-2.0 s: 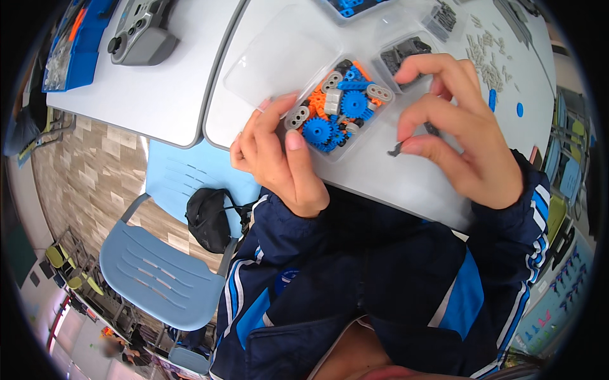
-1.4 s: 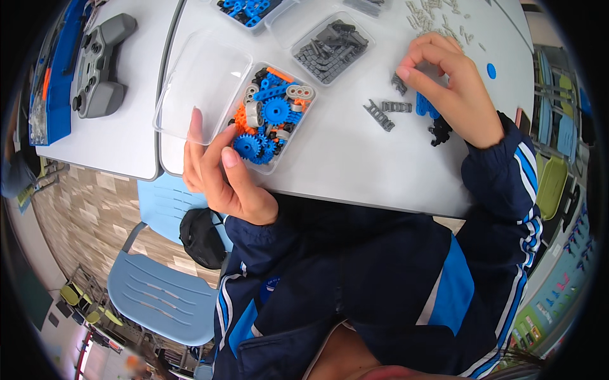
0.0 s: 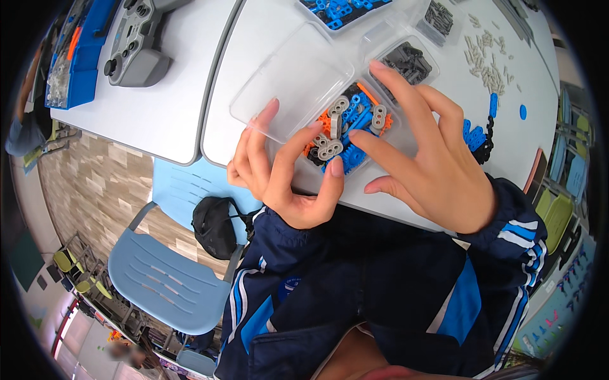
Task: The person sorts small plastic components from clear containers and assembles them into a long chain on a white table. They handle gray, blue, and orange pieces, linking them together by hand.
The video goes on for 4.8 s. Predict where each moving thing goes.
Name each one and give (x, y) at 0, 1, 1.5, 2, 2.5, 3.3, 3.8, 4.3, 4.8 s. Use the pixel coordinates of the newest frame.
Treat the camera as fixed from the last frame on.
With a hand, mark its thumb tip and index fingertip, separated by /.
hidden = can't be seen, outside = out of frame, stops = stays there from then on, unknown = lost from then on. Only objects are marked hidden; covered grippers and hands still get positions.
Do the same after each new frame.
clear box of mixed colorful parts: (346, 128) (341, 133) (345, 134) (342, 134) (344, 130) (342, 132) (352, 117) stops
left hand: (335, 160)/(318, 132) (319, 148)/(305, 137) (299, 153)/(304, 127) (300, 151)/(305, 126) (298, 146)/(301, 122) (287, 150)/(288, 110) (315, 140)/(306, 113) (321, 141)/(308, 122) (314, 140)/(301, 119)
right hand: (386, 194)/(365, 145) (391, 181)/(370, 126) (393, 212)/(380, 170) (366, 153)/(360, 130) (361, 151)/(360, 136) (374, 172)/(349, 134) (389, 184)/(349, 162) (403, 172)/(366, 135) (395, 173)/(354, 135)

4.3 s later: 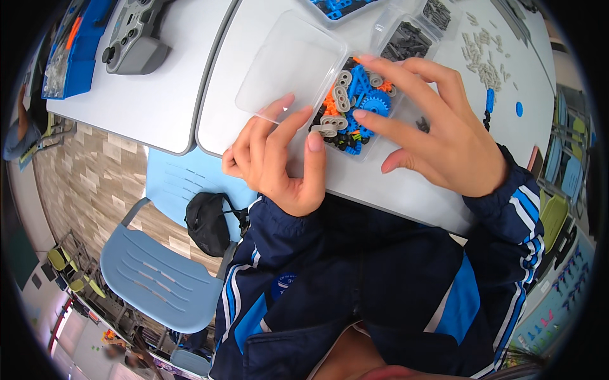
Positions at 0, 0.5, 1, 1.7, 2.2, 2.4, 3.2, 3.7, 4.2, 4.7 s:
clear box of mixed colorful parts: (354, 107) (355, 107) (352, 107) (264, 81) (266, 60) stops
small clear box of gray chain links: (407, 43) (407, 43) (407, 43) (400, 49) (391, 139) (386, 138) (392, 135) (389, 132) (388, 128) (389, 126)
bunch of gray tread links: hidden hidden hidden hidden hidden hidden hidden (400, 132) (423, 127) (426, 91)
left hand: (318, 131)/(305, 112) (311, 130)/(299, 109) (321, 135)/(294, 109) (282, 118)/(214, 89) (399, 205)/(275, 117) (391, 179)/(284, 123) (387, 160)/(343, 95) (382, 157)/(356, 106) (386, 156)/(347, 96) (385, 155)/(342, 97)
right hand: (400, 164)/(363, 125) (392, 165)/(351, 125) (421, 165)/(398, 111) (401, 87)/(413, 42) (399, 157)/(406, 110) (386, 144)/(391, 112) (392, 142)/(398, 129) (396, 140)/(396, 126) (419, 136)/(424, 118) (446, 102)/(451, 84)

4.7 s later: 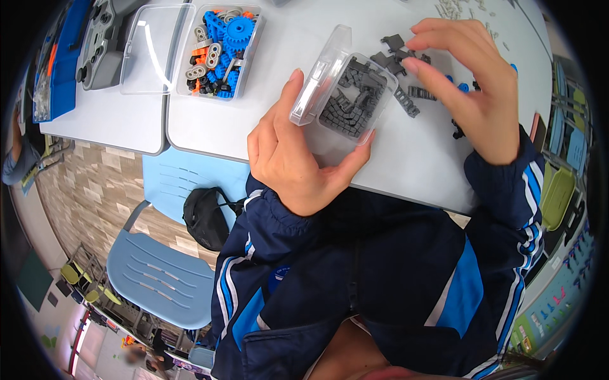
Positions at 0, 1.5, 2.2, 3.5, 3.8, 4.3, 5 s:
small clear box of gray chain links: (354, 99) (354, 96) (352, 98) (352, 103) (361, 95) (355, 102) (332, 83)
left hand: (362, 132)/(298, 75) (352, 127)/(304, 83) (350, 121)/(305, 83) (351, 129)/(311, 91) (354, 125)/(311, 84) (356, 127)/(310, 83) (332, 131)/(235, 113)
right hand: (418, 65)/(419, 42) (407, 77)/(393, 52) (388, 79)/(384, 67) (372, 96)/(376, 91) (420, 65)/(409, 47) (357, 95)/(361, 78) (451, 161)/(449, 144)

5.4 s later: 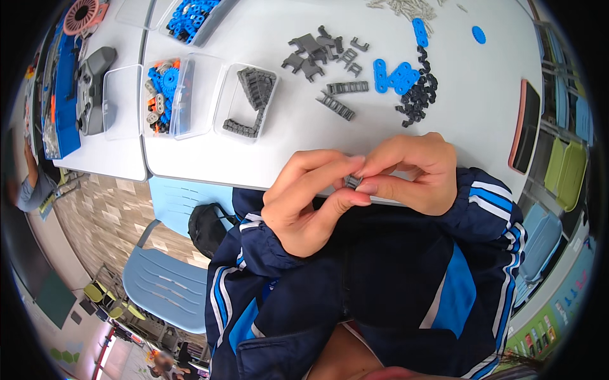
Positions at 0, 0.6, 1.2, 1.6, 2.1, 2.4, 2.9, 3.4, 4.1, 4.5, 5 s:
small gray chain link: (347, 57) (347, 57) (362, 115) (371, 167) (376, 144) (379, 134) (374, 135) (375, 135) (368, 138) (370, 139) (372, 147)
gray chain segment: (353, 180) (334, 171) (344, 167) (370, 179) (370, 155) (367, 148) (335, 165) (333, 166) (333, 167) (331, 168) hidden
left hand: (362, 191)/(358, 160) (326, 177)/(352, 166) (325, 154)/(346, 142) (352, 161)/(382, 161) (361, 161)/(377, 150) (357, 141)/(361, 146) (361, 139)/(365, 144) (360, 139)/(362, 142) (356, 135)/(360, 143) (357, 138)/(358, 144) (359, 143)/(360, 148)
right hand: (365, 187)/(362, 175) (393, 74)/(369, 60) (375, 104)/(364, 88) (379, 166)/(369, 155) (382, 141)/(372, 127) (393, 129)/(381, 116) (385, 131)/(379, 117) (384, 132)/(382, 117) (382, 138)/(371, 126) (383, 140)/(377, 128) (385, 147)/(379, 140)

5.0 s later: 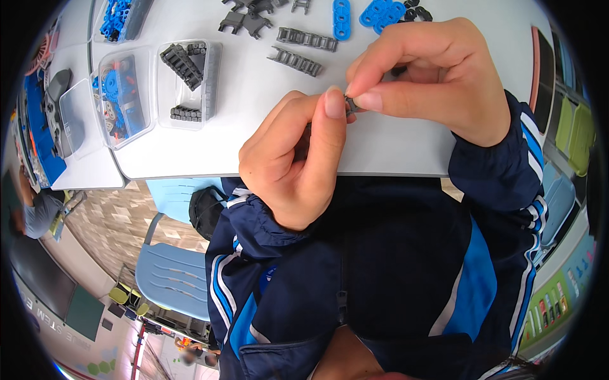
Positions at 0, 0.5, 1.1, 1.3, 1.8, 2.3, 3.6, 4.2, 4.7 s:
small gray chain link: (351, 103) (359, 111) (358, 95) (357, 94) (354, 104) (335, 106) hidden hidden hidden
small gray chain link: (302, 5) (302, 5) (302, 5) (302, 5) (302, 5) (301, 3) (363, 66) (347, 80) (349, 82)
gray chain segment: hidden hidden (332, 105) (333, 111) (333, 128) (315, 119) (315, 98) (305, 104) (305, 114)
left hand: (336, 99)/(340, 105) (341, 104)/(345, 113) (360, 125)/(342, 86) (358, 114)/(340, 81) (354, 128)/(340, 103) (350, 126)/(329, 90) (333, 114)/(323, 74) (329, 101)/(318, 78) (331, 110)/(323, 91)
right hand: (373, 101)/(362, 92) (386, 104)/(370, 95) (375, 96)/(364, 78) (369, 88)/(356, 74) (368, 98)/(353, 79) (332, 3)/outside (379, 65)/(358, 39) (369, 81)/(356, 60) (373, 82)/(358, 63)

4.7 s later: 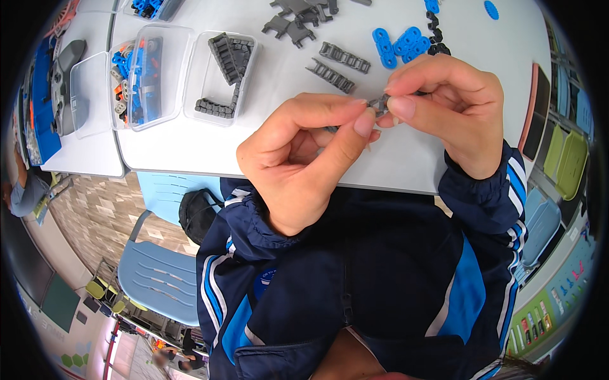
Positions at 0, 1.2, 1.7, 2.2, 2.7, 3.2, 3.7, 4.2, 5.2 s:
small gray chain link: (382, 104) (388, 120) (386, 117) (376, 105) (386, 127) (358, 120) (349, 108) (347, 114) (359, 116)
gray chain segment: (336, 127) (343, 134) (342, 131) (338, 117) (345, 150) (316, 147) (300, 148) (305, 141) (309, 148)
gray chain segment: (344, 58) (344, 58) (344, 58) (344, 58) (344, 58) (346, 57) (371, 79) (384, 79) (407, 81)
left hand: (359, 126)/(356, 109) (367, 135)/(369, 118) (368, 135)/(369, 116) (362, 123)/(358, 95) (380, 149)/(373, 133) (351, 130)/(354, 120) (335, 116)/(343, 102) (338, 122)/(342, 118) (347, 125)/(356, 113)
right hand: (398, 107)/(390, 88) (402, 120)/(402, 106) (400, 117)/(399, 101) (389, 112)/(381, 90) (396, 121)/(379, 96) (358, 54)/(354, 32) (384, 75)/(374, 57) (406, 97)/(378, 74) (414, 72)/(385, 28)

